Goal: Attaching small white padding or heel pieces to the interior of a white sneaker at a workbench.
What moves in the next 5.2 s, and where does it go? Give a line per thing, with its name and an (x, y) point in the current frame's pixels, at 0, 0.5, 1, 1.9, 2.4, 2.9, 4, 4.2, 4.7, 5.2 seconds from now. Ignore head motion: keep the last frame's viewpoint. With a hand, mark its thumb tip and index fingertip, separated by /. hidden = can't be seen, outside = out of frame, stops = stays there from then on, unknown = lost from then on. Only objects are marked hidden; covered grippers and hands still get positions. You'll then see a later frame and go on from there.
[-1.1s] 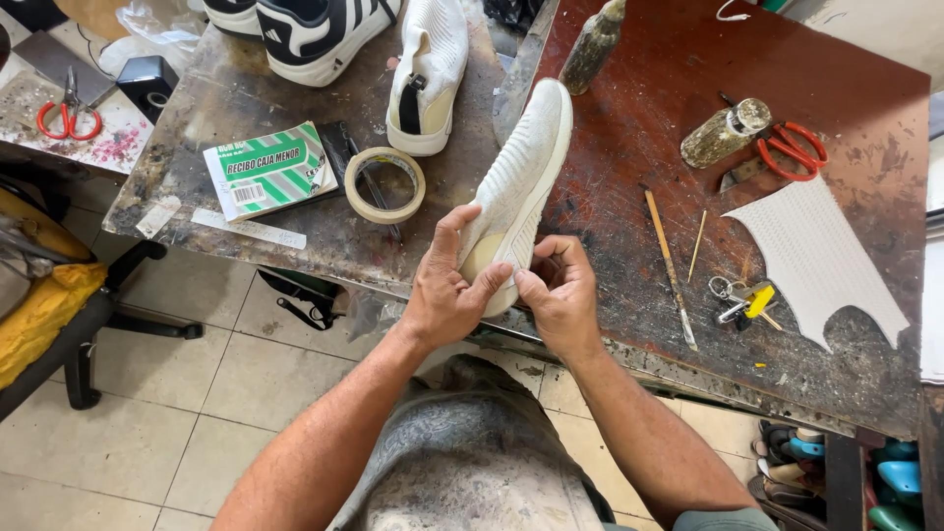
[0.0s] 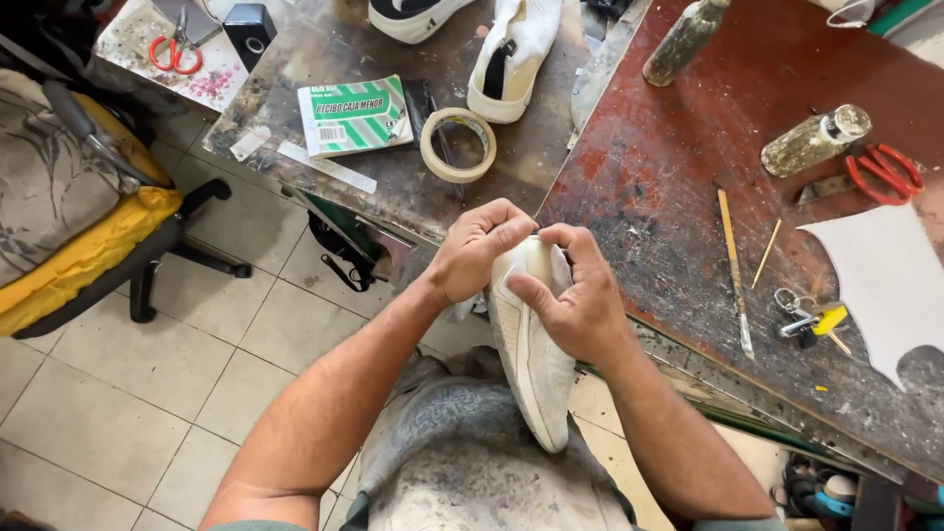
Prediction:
white knit sneaker: (533, 342) (527, 339) (501, 343) (489, 357) (493, 353) (478, 346) (501, 352) (504, 355) (498, 384) (442, 428)
left hand: (532, 220)/(538, 230) (522, 209)/(514, 237) (532, 174)/(533, 212) (504, 300)/(509, 221) (506, 275)/(507, 216) (479, 258)/(488, 217) (484, 277)/(490, 219) (497, 282)/(490, 226) (474, 330)/(459, 259) (400, 355)/(394, 302)
right hand: (514, 281)/(544, 235) (513, 308)/(535, 251) (515, 273)/(543, 196) (506, 283)/(531, 249) (507, 289)/(532, 247) (494, 375)/(489, 356) (508, 259)/(501, 225) (505, 266)/(499, 229) (485, 300)/(472, 260) (419, 366)/(411, 302)

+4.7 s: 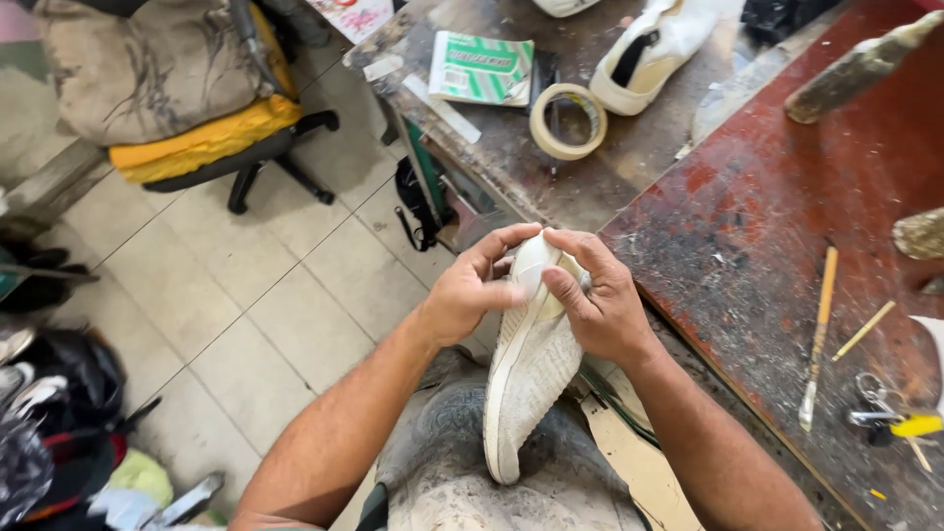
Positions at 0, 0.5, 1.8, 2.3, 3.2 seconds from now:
white knit sneaker: (529, 354) (464, 373) (333, 406) (346, 299) (390, 255)
left hand: (524, 297)/(532, 228) (450, 293)/(460, 245) (326, 332)/(328, 268) (284, 291)/(252, 241) (343, 324)/(318, 273)
right hand: (545, 271)/(545, 231) (463, 310)/(476, 250) (327, 374)/(370, 279) (442, 327)/(419, 293) (348, 318)/(393, 248)

